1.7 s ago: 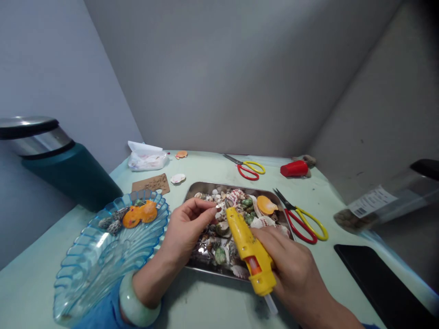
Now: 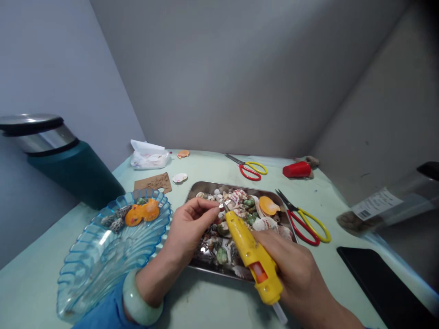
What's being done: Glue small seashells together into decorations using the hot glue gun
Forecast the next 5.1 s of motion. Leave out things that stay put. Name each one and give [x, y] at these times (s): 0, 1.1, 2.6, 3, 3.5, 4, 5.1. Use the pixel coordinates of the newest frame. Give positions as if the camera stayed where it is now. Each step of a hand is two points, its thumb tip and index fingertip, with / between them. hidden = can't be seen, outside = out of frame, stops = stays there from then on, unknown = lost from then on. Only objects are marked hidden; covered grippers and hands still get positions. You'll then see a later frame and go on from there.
yellow hot glue gun: [254, 257] [260, 248] [238, 260] stops
green spiral seashell: hidden hidden hidden hidden [243, 203] [234, 212] [230, 213]
left hand: [222, 208]/[219, 208] [223, 208]/[220, 208] [215, 207]/[213, 208] [218, 210]/[215, 211] [219, 210]/[217, 211] [215, 211]/[216, 211] [217, 221]/[225, 213]
right hand: [256, 256]/[247, 241] [261, 253]/[251, 239] [259, 234]/[255, 225] [246, 205]/[248, 199] [244, 213]/[238, 193] [235, 217]/[228, 208] [230, 222]/[225, 207]

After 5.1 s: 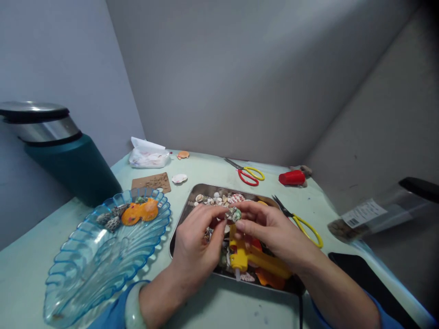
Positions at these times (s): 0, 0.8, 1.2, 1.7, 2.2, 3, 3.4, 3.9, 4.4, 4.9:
left hand: [222, 222]/[230, 215] [225, 225]/[236, 216] [226, 223]/[232, 222] [223, 223]/[229, 226] [221, 221]/[225, 226] [222, 222]/[226, 229] [221, 223]/[225, 230] [221, 224]/[225, 231] [222, 221]/[227, 224] [222, 219]/[227, 205]

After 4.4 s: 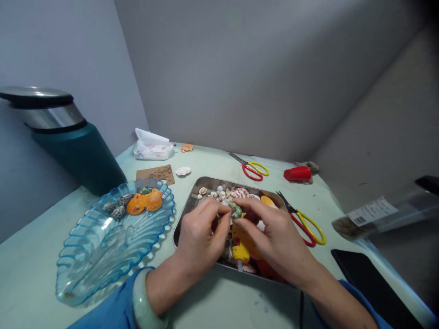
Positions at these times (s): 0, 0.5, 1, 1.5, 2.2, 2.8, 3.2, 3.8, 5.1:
yellow hot glue gun: [243, 249] [243, 249] [243, 249] [251, 245] [304, 206] [285, 198] [278, 204] [279, 206] [272, 206]
small metal clip: hidden [233, 205] [236, 207] [232, 208] [238, 211] [231, 197] [241, 215] hidden hidden
green spiral seashell: [235, 211] [240, 204] [231, 206] [223, 204] [235, 210] [228, 202] [242, 215] stops
left hand: [226, 214]/[232, 216] [227, 212]/[232, 198] [234, 213]/[232, 201] [233, 210]/[219, 199] [243, 216]/[236, 204] [231, 205]/[228, 196] [242, 219]/[240, 207] [243, 225]/[247, 207] [238, 224]/[245, 208]
right hand: [241, 219]/[231, 205] [239, 210]/[232, 197] [238, 208]/[225, 207] [262, 256]/[261, 243] [274, 209]/[267, 204] [257, 204]/[253, 195] [250, 211]/[249, 203] [249, 215]/[250, 204] [246, 218]/[244, 205]

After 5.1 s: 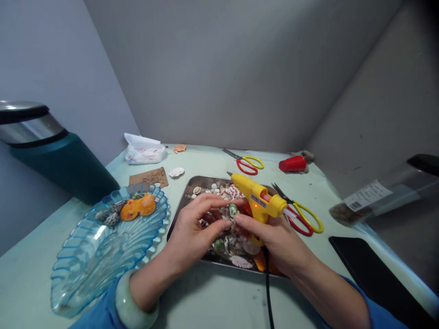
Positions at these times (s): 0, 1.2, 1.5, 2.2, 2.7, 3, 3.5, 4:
left hand: [228, 221]/[234, 204] [226, 211]/[224, 198] [225, 208]/[225, 199] [232, 217]/[233, 202] [233, 217]/[229, 204] [231, 219]/[229, 207] [231, 220]/[231, 207] [225, 214]/[228, 199]

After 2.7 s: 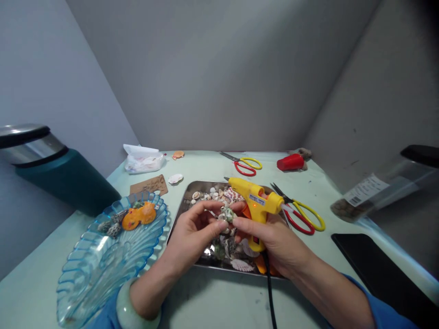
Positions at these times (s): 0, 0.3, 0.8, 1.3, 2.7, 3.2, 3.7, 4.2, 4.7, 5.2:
yellow hot glue gun: [258, 201] [258, 202] [256, 205] [255, 201] [269, 193] [263, 195] [283, 184] [276, 188] [276, 187] [273, 189]
right hand: [234, 219]/[234, 208] [232, 219]/[232, 209] [234, 224]/[230, 210] [233, 217]/[233, 203] [249, 207]/[248, 201] [247, 212]/[246, 205] [262, 197]/[261, 191] [255, 198]/[256, 194] [254, 200]/[255, 196] [252, 199]/[251, 198]

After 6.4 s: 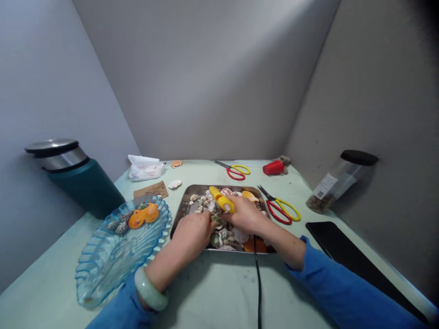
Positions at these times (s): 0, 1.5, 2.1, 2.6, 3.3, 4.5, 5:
yellow hot glue gun: [222, 200] [234, 193] [235, 192] [230, 197] [245, 195] [239, 192] [207, 215]
green spiral seashell: hidden hidden hidden [220, 209] [202, 196] [201, 234] [188, 240]
left hand: [213, 223]/[207, 225] [214, 232]/[227, 228] [226, 217]/[227, 215] [220, 200]/[220, 214] [204, 197]/[205, 196] [196, 246]/[201, 235] [190, 248]/[194, 237]
right hand: [225, 216]/[221, 209] [228, 207]/[229, 204] [232, 206]/[233, 205] [223, 212]/[226, 211] [235, 206]/[235, 206] [227, 208]/[232, 206] [214, 229]/[213, 224]

